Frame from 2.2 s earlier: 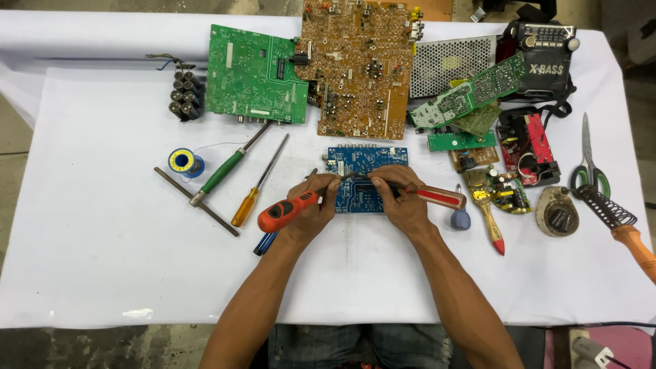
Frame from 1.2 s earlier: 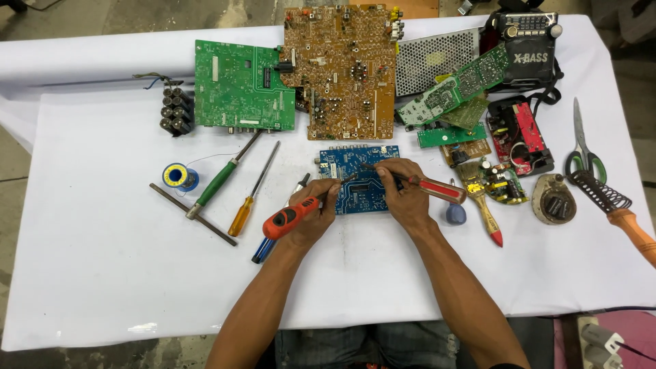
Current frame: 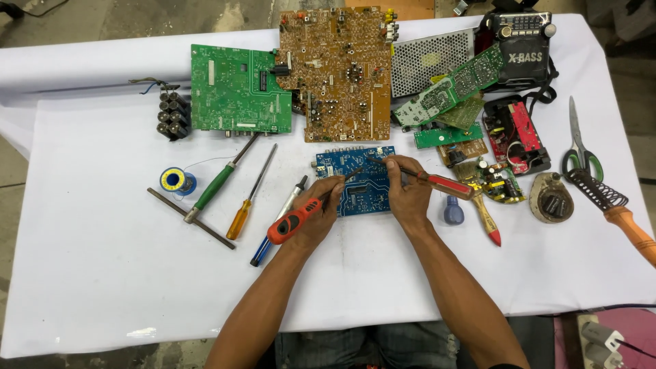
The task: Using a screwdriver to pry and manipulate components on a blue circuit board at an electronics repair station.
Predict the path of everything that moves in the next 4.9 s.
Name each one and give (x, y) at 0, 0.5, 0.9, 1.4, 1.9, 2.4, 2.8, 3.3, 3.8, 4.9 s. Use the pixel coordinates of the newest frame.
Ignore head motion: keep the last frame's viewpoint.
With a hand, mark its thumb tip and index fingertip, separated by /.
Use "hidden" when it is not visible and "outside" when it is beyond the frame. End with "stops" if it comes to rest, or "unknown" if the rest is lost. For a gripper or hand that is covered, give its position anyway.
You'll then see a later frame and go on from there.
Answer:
translucent red handled screwdriver: (430, 179) (427, 178) (429, 183) (428, 181) (429, 181) (425, 185) (417, 189) (423, 185) (425, 183) (428, 181)
right hand: (392, 160)/(385, 162) (385, 163)/(379, 165) (389, 164)/(384, 165) (386, 168)/(381, 174) (389, 167)/(382, 172) (383, 169)/(377, 172) (375, 173)/(371, 174) (382, 171)/(376, 175) (384, 169)/(379, 174) (389, 166)/(385, 171)

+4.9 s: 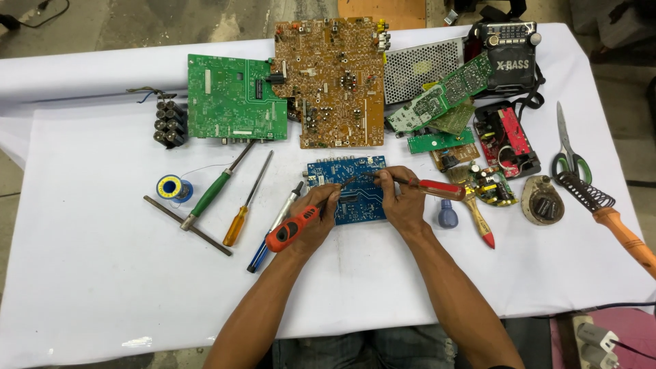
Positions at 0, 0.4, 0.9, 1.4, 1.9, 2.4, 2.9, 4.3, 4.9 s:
orange and black handled screwdriver: (303, 218) (302, 218) (298, 215) (298, 216) (293, 223) (289, 222) (299, 220) stops
translucent red handled screwdriver: (421, 184) (421, 186) (423, 187) (406, 195) (400, 197) (398, 200) (403, 198) (405, 198) (408, 196)
right hand: (383, 171)/(378, 176) (380, 173)/(373, 178) (379, 173)/(372, 178) (363, 182)/(359, 183) (363, 184)/(361, 186) (361, 185)/(359, 186) (364, 184)/(361, 187) stops

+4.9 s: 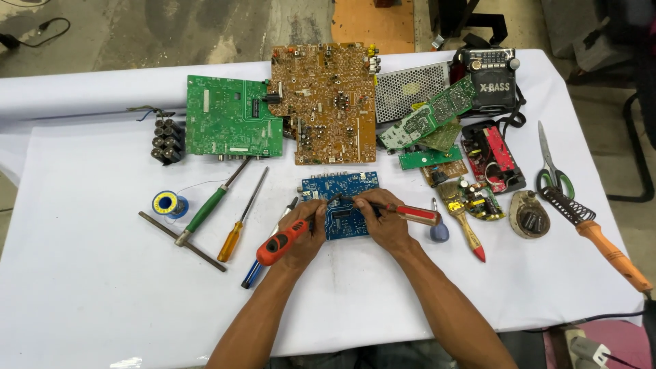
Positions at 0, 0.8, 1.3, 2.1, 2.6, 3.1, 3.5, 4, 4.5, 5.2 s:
translucent red handled screwdriver: (398, 210) (402, 208) (398, 211) (396, 210) (400, 208) (402, 208) (405, 207) (411, 198) (415, 197) (418, 197)
left hand: (322, 204)/(323, 206) (321, 206)/(322, 209) (317, 205)/(318, 208) (320, 206)/(320, 210) (320, 205)/(321, 210) (319, 204)/(320, 209) (317, 204)/(320, 208) (321, 205)/(322, 208) (323, 207)/(327, 206) (332, 208)/(336, 206)
right hand: (356, 196)/(354, 198) (364, 192)/(359, 196) (355, 198)/(352, 201) (352, 199)/(348, 201) (360, 193)/(355, 196) (360, 191)/(357, 197) (365, 190)/(360, 193) (371, 190)/(365, 195) (376, 186)/(369, 192) (379, 183)/(372, 190)

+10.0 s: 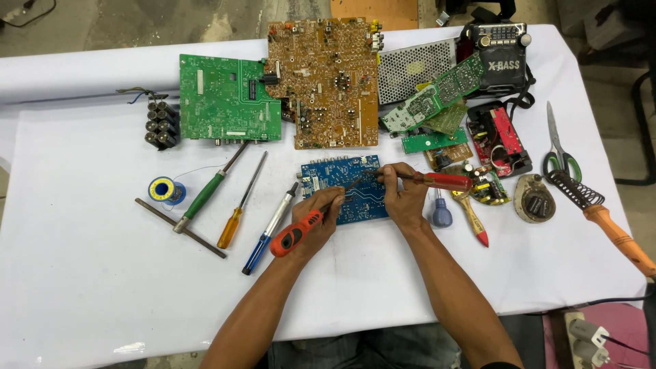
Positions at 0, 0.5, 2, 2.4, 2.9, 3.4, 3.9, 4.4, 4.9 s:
orange and black handled screwdriver: (306, 223) (306, 223) (309, 226) (309, 226) (309, 225) (304, 220) (299, 218) (295, 217) (292, 217)
translucent red handled screwdriver: (427, 178) (427, 178) (429, 178) (431, 173) (428, 176) (428, 175) (419, 181) (418, 179) (411, 188)
left hand: (342, 195)/(345, 195) (339, 194)/(343, 192) (345, 197)/(347, 196) (345, 197)/(347, 195) (342, 195)/(345, 194) (338, 193)/(341, 192) (330, 191)/(331, 191) (327, 191)/(328, 193) (321, 187)/(322, 193)
right hand: (388, 166)/(380, 173) (388, 166)/(380, 175) (393, 164)/(385, 172) (392, 165)/(381, 174) (390, 166)/(380, 175) (389, 167)/(378, 176) (377, 172)/(370, 176) (378, 172)/(369, 179) (371, 174)/(364, 177)

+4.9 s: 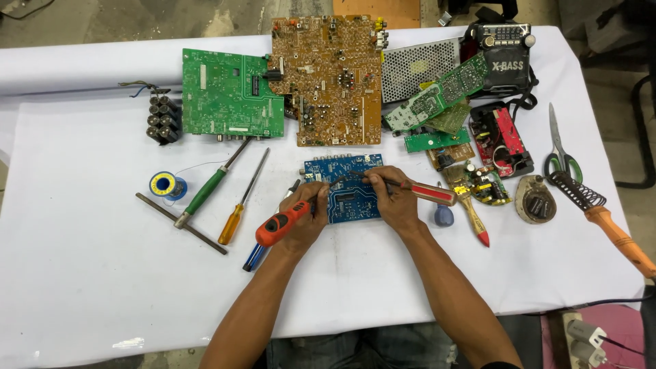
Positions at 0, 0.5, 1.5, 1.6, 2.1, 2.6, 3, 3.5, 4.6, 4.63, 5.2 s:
orange and black handled screwdriver: (294, 214) (280, 200) (283, 202) (282, 201) (284, 203) (286, 210) (291, 210) stops
translucent red handled screwdriver: (413, 188) (404, 191) (388, 195) (394, 187) (405, 191) (402, 191) (402, 191) (402, 192) (407, 187) stops
left hand: (324, 185)/(325, 191) (312, 183)/(312, 187) (309, 181)/(310, 189) (307, 181)/(308, 188) (311, 182)/(311, 189) (315, 183)/(317, 186) (321, 183)/(323, 185) stops
right hand: (373, 172)/(366, 176) (360, 181)/(356, 184) (348, 182)/(344, 183) (351, 184)/(346, 185) (362, 174)/(359, 177) (363, 171)/(359, 172) (364, 171)/(359, 170) (365, 172)/(358, 172) (366, 174)/(362, 176) (366, 174)/(362, 175) (369, 171)/(363, 171)

